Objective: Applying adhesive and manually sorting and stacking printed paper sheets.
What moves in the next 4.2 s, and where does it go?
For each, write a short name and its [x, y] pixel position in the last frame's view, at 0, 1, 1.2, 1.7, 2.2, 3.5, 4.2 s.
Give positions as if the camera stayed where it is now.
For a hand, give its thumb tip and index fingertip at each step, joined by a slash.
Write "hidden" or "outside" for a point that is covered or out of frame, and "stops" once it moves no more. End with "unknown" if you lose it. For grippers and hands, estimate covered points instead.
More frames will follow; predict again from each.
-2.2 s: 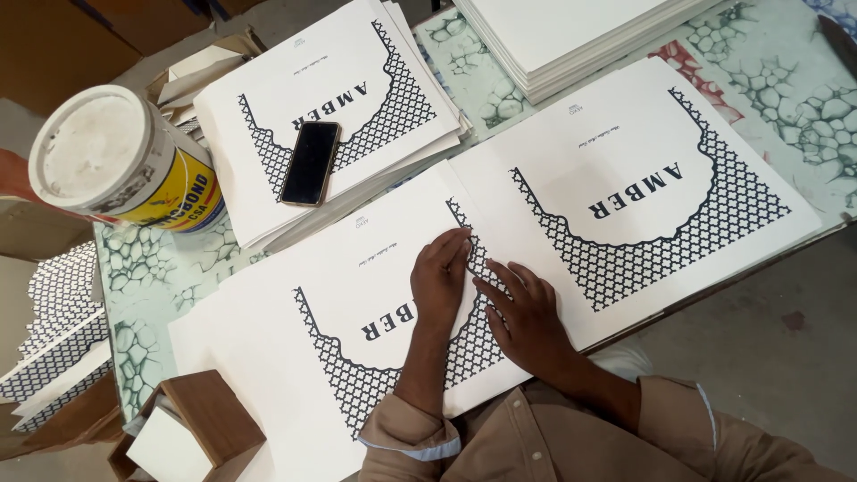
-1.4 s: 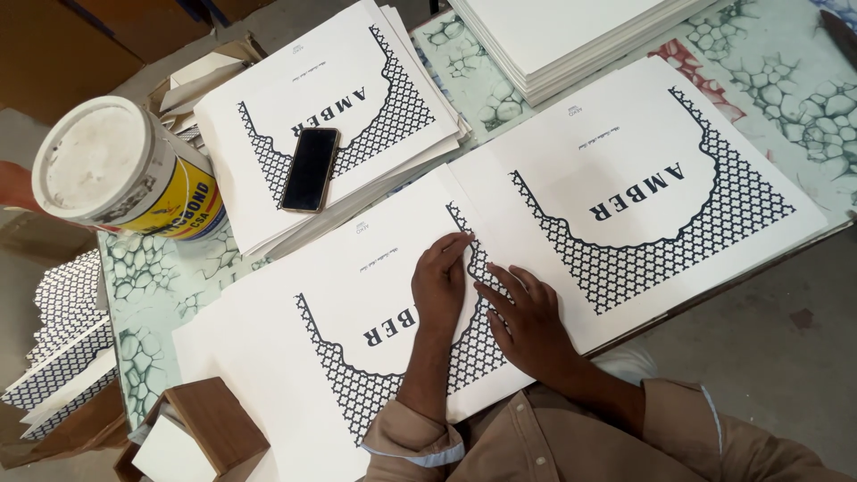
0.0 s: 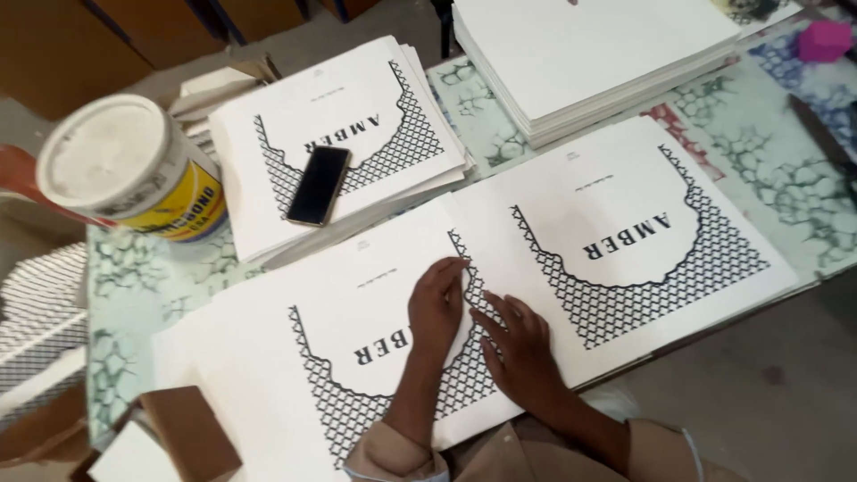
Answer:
white AMBER printed sheet: [589, 37] [589, 37] [589, 37] [589, 37] [589, 37] [637, 94] [624, 224]
left hand: [457, 278]/[465, 263] [466, 278]/[473, 268] [461, 283]/[471, 269] [465, 282]/[471, 269] [443, 288]/[450, 275] [453, 285]/[458, 274] [464, 258]/[447, 227]
right hand: [484, 345]/[474, 310] [488, 347]/[478, 314] [487, 345]/[476, 313] [485, 352]/[472, 318] [482, 345]/[473, 310] [738, 242]/[730, 232] [669, 325]/[672, 309]

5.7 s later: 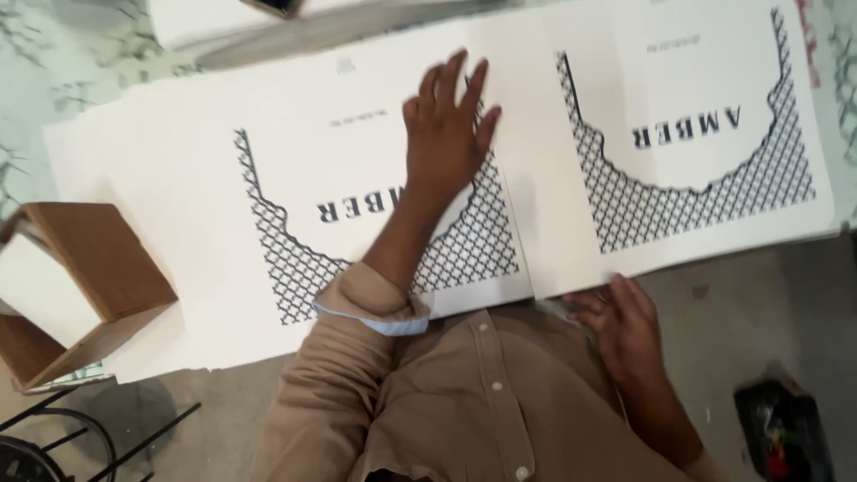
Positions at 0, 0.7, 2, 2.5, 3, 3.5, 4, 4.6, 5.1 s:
white AMBER printed sheet: [676, 118] [683, 122] [689, 139] [688, 146] [694, 110] stops
white AMBER printed sheet: [335, 11] [335, 11] [335, 11] [335, 11] [335, 11] [335, 11] [335, 11] [335, 11] outside
right hand: [630, 269]/[609, 264] [593, 265]/[585, 282] [552, 289]/[572, 277] [537, 289]/[537, 266] [532, 286]/[536, 263] [532, 288]/[532, 264] [533, 289]/[534, 264] [531, 281]/[533, 258] [534, 277]/[537, 253]

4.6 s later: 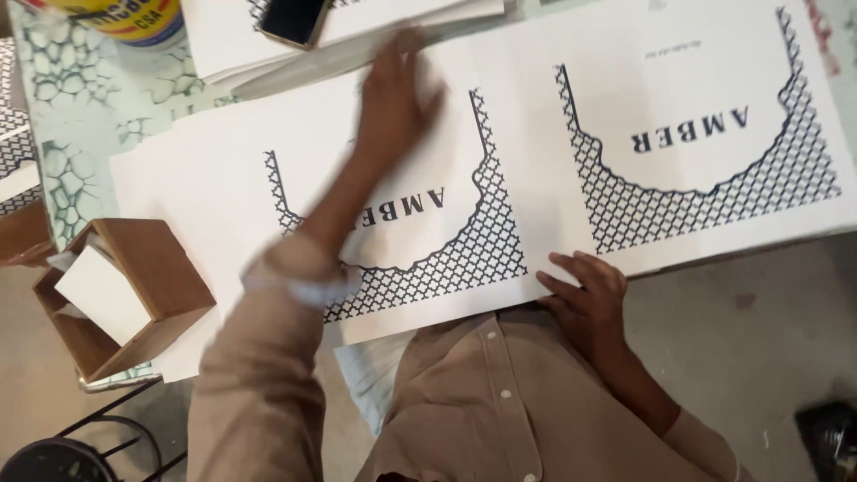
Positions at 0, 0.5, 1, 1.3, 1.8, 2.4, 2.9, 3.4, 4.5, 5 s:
white AMBER printed sheet: [348, 13] outside outside outside [314, 23] [377, 208] stops
left hand: [442, 92]/[419, 36] [376, 21]/[354, 13] outside outside [315, 215]/[322, 182] [432, 331]/[435, 293] [442, 328]/[431, 293] [497, 168]/[491, 137] [501, 172]/[489, 124] [500, 171]/[490, 127]
right hand: [542, 298]/[540, 276] [544, 294]/[543, 271] [542, 294]/[542, 271] [543, 294]/[542, 272] [542, 301]/[541, 273] [516, 257]/[524, 221] [508, 260]/[522, 219] [514, 256]/[529, 219] [520, 239]/[528, 232] [524, 231]/[531, 232]

